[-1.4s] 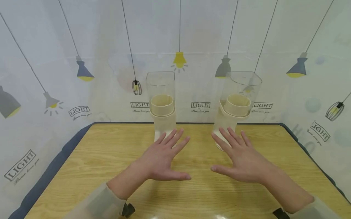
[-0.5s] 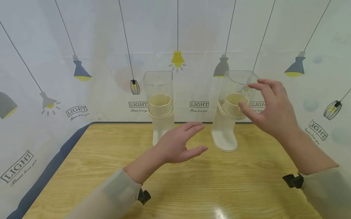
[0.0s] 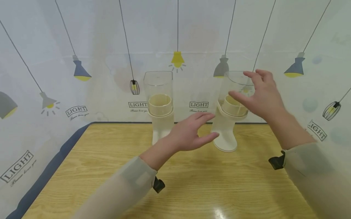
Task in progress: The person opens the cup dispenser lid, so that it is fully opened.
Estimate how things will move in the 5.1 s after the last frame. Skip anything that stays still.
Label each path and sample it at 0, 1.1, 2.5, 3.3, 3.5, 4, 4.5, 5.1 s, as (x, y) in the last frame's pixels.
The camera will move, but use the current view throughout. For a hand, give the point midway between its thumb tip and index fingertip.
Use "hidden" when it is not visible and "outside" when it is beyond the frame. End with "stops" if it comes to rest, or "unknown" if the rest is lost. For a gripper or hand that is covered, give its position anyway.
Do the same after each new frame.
clear plastic dispenser lid: (237, 92) (236, 94) (235, 97) (232, 100) (231, 100) (229, 99) stops
cream cup dispenser base: (227, 122) (226, 123) (225, 126) (224, 130) stops
left hand: (214, 125) (217, 109) (219, 108) (220, 113) (222, 112) stops
right hand: (235, 84) (234, 89) (235, 92) (232, 94) (230, 94) (229, 93) stops

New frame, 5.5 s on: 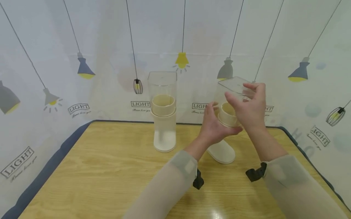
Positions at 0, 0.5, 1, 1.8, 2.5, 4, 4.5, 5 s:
clear plastic dispenser lid: (233, 99) (233, 99) (235, 99) (235, 98) (236, 97) (294, 102) (288, 125) (282, 136)
right hand: (233, 90) (234, 89) (236, 90) (234, 91) (237, 88) (301, 88) (293, 110) (284, 123)

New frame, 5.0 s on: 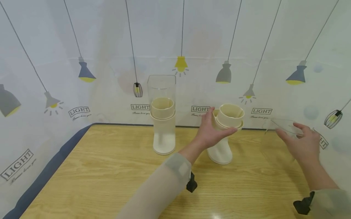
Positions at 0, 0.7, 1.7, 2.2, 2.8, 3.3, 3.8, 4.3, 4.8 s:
clear plastic dispenser lid: (280, 139) (274, 136) stops
left hand: (222, 116) (223, 115) (223, 115) (216, 116) (195, 130) (164, 134) (150, 126) (152, 111) (159, 102)
right hand: (283, 125) (274, 124) (273, 122) (281, 119) (266, 122) (226, 125) (195, 115) (176, 94) (161, 91)

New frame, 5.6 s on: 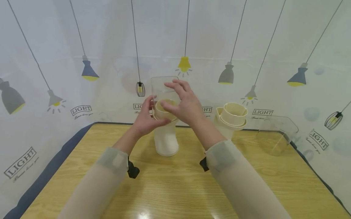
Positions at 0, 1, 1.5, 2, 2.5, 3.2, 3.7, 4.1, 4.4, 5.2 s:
left hand: (164, 107) (165, 114) stops
right hand: (165, 95) (168, 97) (168, 97) (168, 95) (169, 91) (170, 91) (170, 90) (169, 89) (171, 88) (172, 85)

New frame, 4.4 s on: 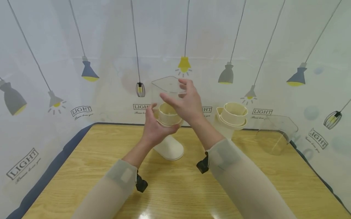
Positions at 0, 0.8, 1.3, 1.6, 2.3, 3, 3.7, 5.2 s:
clear plastic dispenser lid: (167, 99) (168, 95) (180, 91) (207, 89) (265, 96) (284, 111) (288, 131) (291, 156)
left hand: (168, 114) (166, 115) (168, 115) (168, 115) (164, 114) (163, 112) (165, 111) (162, 110)
right hand: (171, 88) (172, 85) (189, 81) (213, 80) (269, 86) (292, 99) (295, 122) (298, 143)

